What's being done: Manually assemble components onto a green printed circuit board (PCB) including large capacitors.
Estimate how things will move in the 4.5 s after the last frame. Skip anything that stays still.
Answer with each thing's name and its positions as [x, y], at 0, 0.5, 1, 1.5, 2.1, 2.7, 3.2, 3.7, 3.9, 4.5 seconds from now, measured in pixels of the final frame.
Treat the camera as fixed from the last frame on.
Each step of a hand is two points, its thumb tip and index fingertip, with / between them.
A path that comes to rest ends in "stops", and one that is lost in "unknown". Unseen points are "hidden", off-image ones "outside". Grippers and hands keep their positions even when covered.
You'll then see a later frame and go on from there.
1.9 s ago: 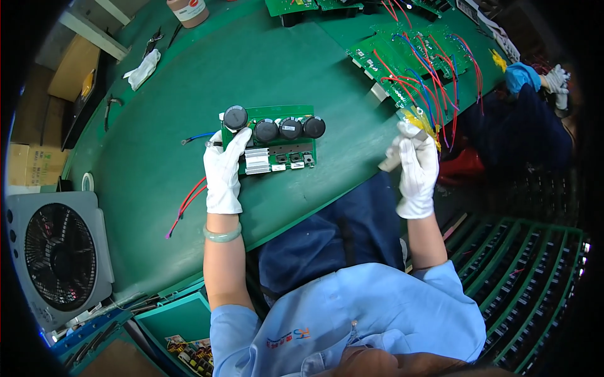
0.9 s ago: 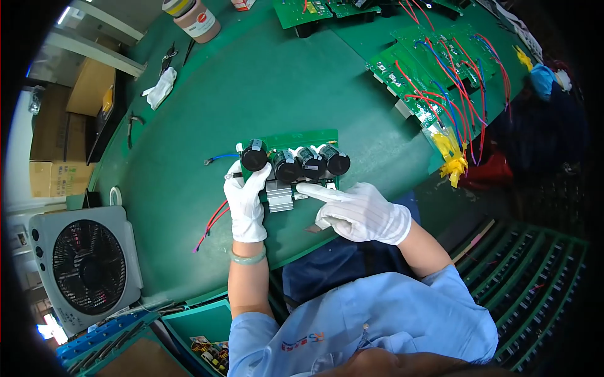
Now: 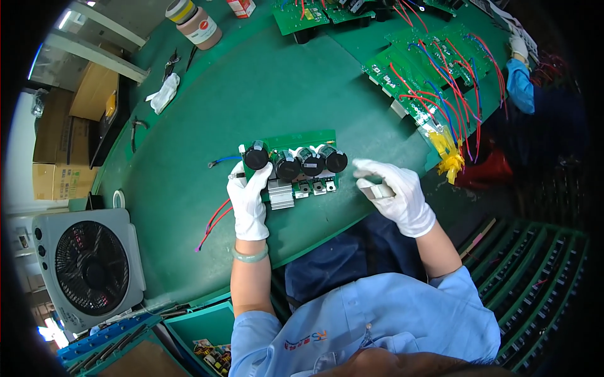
small blade with taped handle: [377, 192] [324, 175] [331, 174] [349, 162] [352, 138] [350, 133] [340, 140] [345, 138] [348, 137] [358, 132]
left hand: [268, 167]/[259, 157] [273, 160]/[268, 153] [273, 157]/[271, 152] [269, 160]/[266, 154] [266, 165]/[261, 156] [263, 166]/[257, 157] [260, 167]/[256, 156] [260, 171]/[261, 160] stops
right hand: [357, 193]/[358, 169] [312, 187]/[317, 133] [324, 194]/[315, 132] [337, 161]/[330, 128] [343, 144]/[340, 129] [342, 143]/[342, 128] [341, 150]/[336, 131] [346, 150]/[339, 132] [352, 146]/[344, 130] [354, 137]/[346, 123]

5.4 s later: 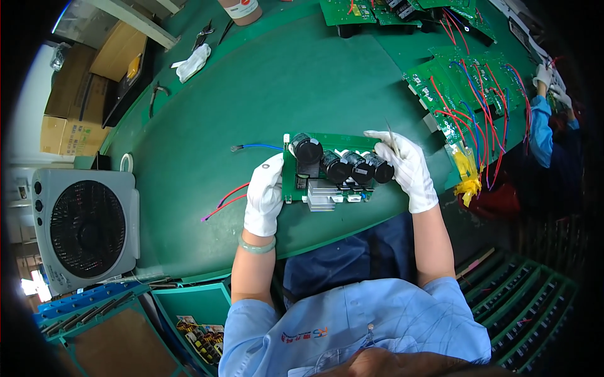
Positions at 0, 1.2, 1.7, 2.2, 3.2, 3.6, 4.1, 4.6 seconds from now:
green circuit board with capacitors and wires: [330, 170] [315, 140] [316, 138] [323, 150] [318, 148] [317, 150] [327, 161] [328, 163]
small blade with taped handle: [394, 143] [389, 141] [380, 154] [380, 165] [379, 163] [400, 147] [385, 148] [385, 163]
left hand: [279, 164]/[295, 153] [231, 162]/[235, 159] [272, 150]/[270, 137] [275, 155]/[273, 139] [265, 154]/[267, 138] [281, 157]/[269, 134] [295, 158]/[294, 137] [298, 162]/[297, 141]
right hand: [377, 149]/[371, 138] [390, 140]/[383, 126] [366, 159]/[367, 135] [366, 167]/[365, 141] [362, 166]/[363, 140] [378, 150]/[374, 132] [387, 162]/[385, 143] [388, 172]/[388, 156]

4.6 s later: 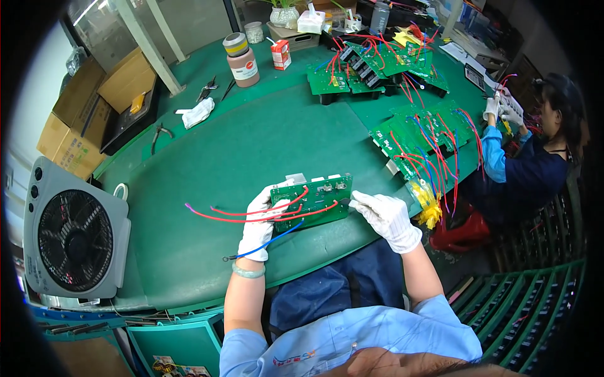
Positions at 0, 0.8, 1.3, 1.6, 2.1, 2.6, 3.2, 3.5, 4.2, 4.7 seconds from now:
green circuit board with capacitors and wires: [311, 204] [308, 203] [297, 190] [298, 185] [299, 186] [305, 185] [307, 183] [308, 179] [317, 185] [317, 185]
small blade with taped handle: [357, 200] [357, 204] [321, 209] [297, 211] [358, 166] [379, 182] [234, 212] [220, 187] [365, 159] [363, 160]
left hand: [287, 202]/[286, 186] [284, 198]/[282, 182] [279, 192]/[272, 169] [279, 192]/[271, 175] [276, 180]/[269, 176] [273, 182]/[270, 176] [258, 188]/[261, 175] [258, 184]/[260, 173] [282, 185]/[273, 164] [305, 177]/[286, 151]
right hand: [360, 208]/[359, 194] [360, 209]/[357, 196] [321, 202]/[315, 189] [303, 207]/[296, 189] [345, 170]/[343, 179] [359, 181]/[358, 201] [245, 207]/[234, 180] [232, 181]/[236, 170] [353, 157]/[359, 161] [352, 159]/[356, 168]

